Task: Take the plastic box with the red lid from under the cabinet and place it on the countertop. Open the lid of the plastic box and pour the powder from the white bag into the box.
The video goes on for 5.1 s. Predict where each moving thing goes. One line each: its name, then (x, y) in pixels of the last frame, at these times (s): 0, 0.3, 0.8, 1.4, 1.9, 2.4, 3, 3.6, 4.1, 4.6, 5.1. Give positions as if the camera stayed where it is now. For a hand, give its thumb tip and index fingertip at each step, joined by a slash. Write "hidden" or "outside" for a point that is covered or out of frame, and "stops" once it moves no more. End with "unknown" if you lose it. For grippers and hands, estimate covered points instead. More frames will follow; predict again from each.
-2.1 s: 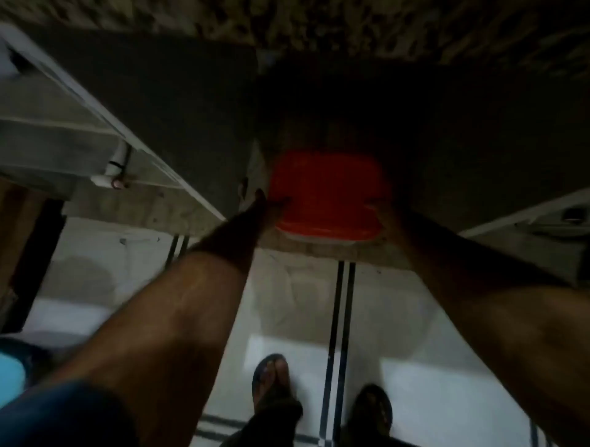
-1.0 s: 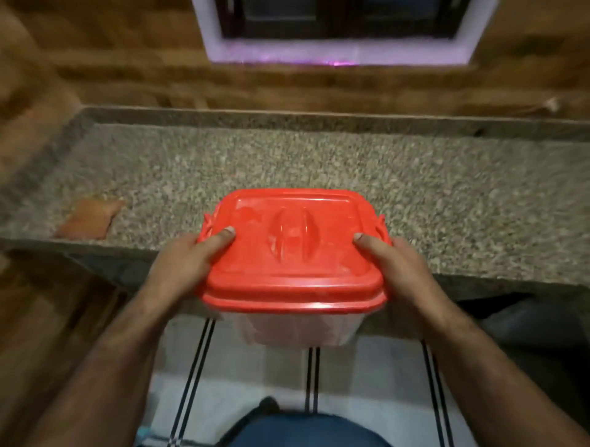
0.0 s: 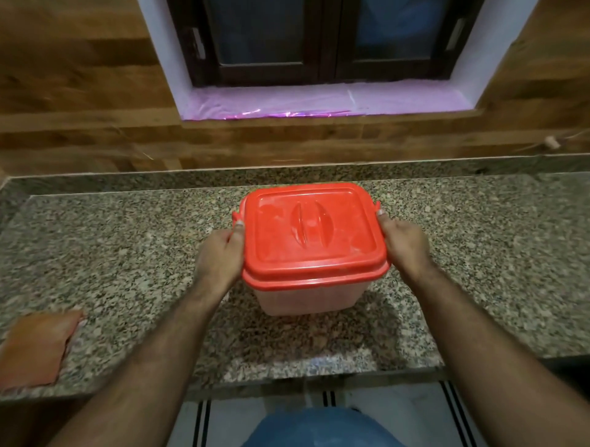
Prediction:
clear plastic box: (312, 281) (314, 281) (314, 284) (314, 284) (314, 284) (311, 235) (312, 235) (306, 252) stops
red plastic lid: (313, 233) (312, 235) (312, 237) (311, 222) (382, 132) (421, 180) (413, 238) (388, 258) stops
left hand: (239, 220)/(243, 254) (233, 228)/(238, 257) (242, 243)/(259, 252) (247, 215)/(244, 210) (338, 249)/(321, 231) (366, 277)/(337, 273) (369, 275)/(340, 274) (268, 126)/(244, 131) outside unknown
right hand: (379, 212)/(376, 240) (382, 211)/(379, 240) (379, 235)/(367, 247) (345, 209)/(380, 197) (409, 152)/(462, 130) (413, 216)/(407, 194) (390, 282)/(391, 277) (279, 99)/(281, 89) outside unknown

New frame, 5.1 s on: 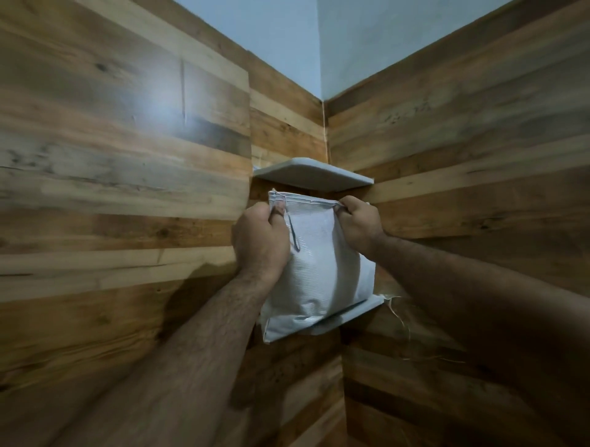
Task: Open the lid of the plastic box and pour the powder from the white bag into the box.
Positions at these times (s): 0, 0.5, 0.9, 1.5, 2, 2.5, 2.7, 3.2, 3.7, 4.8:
white zippered bag: (318, 265) outside hidden hidden hidden hidden hidden hidden hidden hidden
left hand: (278, 201)/(282, 225) (482, 323)/(493, 401) unknown
right hand: (339, 206)/(334, 213) (498, 305)/(496, 323) outside unknown

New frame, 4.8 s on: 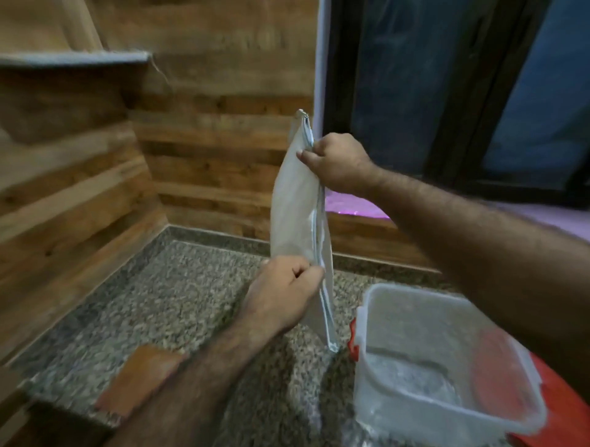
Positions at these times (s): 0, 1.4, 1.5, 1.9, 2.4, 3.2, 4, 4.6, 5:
white zippered bag: (301, 221) (384, 210) (377, 220) (380, 244) (403, 258) (418, 279) (418, 285) (406, 290) (420, 296)
left hand: (320, 266)/(303, 290) (310, 110)/(312, 119) (313, 116)/(310, 124) (332, 143)/(344, 156) (379, 144)/(384, 162) (430, 165)/(424, 179) (434, 176)/(404, 216) (315, 271)/(317, 280) (324, 268)/(330, 265)
right hand: (297, 149)/(313, 172) (448, 121)/(437, 144) (444, 139)/(431, 163) (449, 203)/(435, 216) (472, 241)/(473, 269) (494, 291)/(515, 265) (489, 235)/(481, 241) (493, 250)/(483, 260) (524, 253)/(498, 265)

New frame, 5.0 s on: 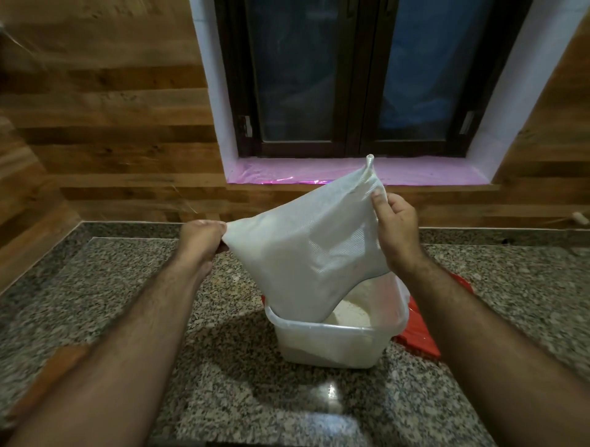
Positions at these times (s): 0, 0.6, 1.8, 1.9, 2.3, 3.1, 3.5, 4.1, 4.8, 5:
white zippered bag: (309, 241) (320, 251) (328, 254) (327, 255) (325, 252) (331, 250) (333, 238) (324, 249) (331, 243) (329, 243)
left hand: (228, 232)/(232, 228) (239, 207)/(245, 207) (315, 227)/(279, 169) (315, 233)/(286, 199) (304, 228)/(275, 178) (294, 209)/(252, 186) (272, 188)/(280, 190) (246, 185)/(253, 186) (244, 183)/(247, 184) (240, 179)/(243, 182)
right hand: (377, 189)/(365, 203) (407, 196)/(370, 211) (406, 211)/(397, 211) (406, 212)/(397, 211) (405, 215)/(399, 215) (413, 209)/(403, 210) (419, 200)/(407, 203) (430, 178)/(395, 212) (446, 180)/(410, 198) (409, 174)/(404, 196)

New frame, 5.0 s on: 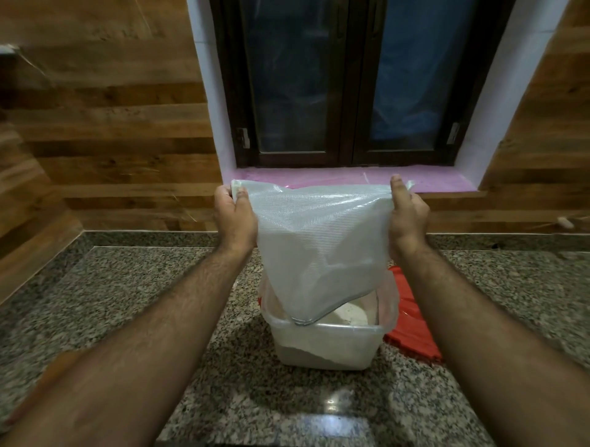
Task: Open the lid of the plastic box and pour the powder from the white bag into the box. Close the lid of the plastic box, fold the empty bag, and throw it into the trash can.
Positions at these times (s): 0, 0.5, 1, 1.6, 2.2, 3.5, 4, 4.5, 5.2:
white zippered bag: (321, 245) (328, 256) (327, 252) (327, 246) (324, 235) (295, 227) (241, 203) (176, 293) (199, 341)
left hand: (237, 186)/(240, 189) (263, 186)/(247, 185) (360, 229)/(330, 209) (257, 179)/(259, 196) (236, 173)/(240, 183) (283, 205)/(279, 180) (204, 184)/(210, 186) (143, 264)/(152, 270) (187, 324)/(173, 302)
right hand: (394, 180)/(389, 201) (411, 205)/(395, 218) (414, 195)/(394, 201) (425, 187)/(402, 202) (387, 232)/(383, 225) (323, 158)/(313, 149) (288, 165)/(327, 146) (221, 268)/(223, 266) (235, 329)/(247, 322)

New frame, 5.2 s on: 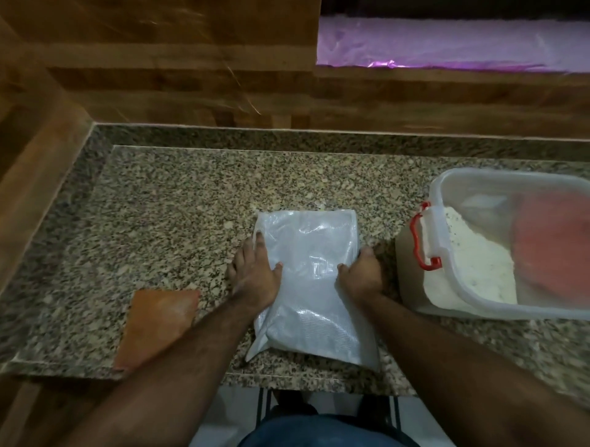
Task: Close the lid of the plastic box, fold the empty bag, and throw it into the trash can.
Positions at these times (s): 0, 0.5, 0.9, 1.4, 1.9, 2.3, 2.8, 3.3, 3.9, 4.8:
red plastic lid: (556, 244) (556, 244) (556, 244) (565, 248) outside (571, 122) (494, 221) (484, 227) (484, 225) (492, 230)
white zippered bag: (309, 286) (320, 289) stops
left hand: (281, 260)/(256, 232) (311, 219)/(308, 203) outside/(578, 254) outside/(557, 292) outside/(566, 293) outside/(523, 126) (500, 215)/(439, 192) (493, 223)/(445, 208) (485, 220)/(461, 229) (551, 250)/(467, 201)
right hand: (343, 267)/(354, 258) (354, 227)/(350, 216) outside (547, 306)/(557, 299) outside outside outside outside outside/(589, 236) outside

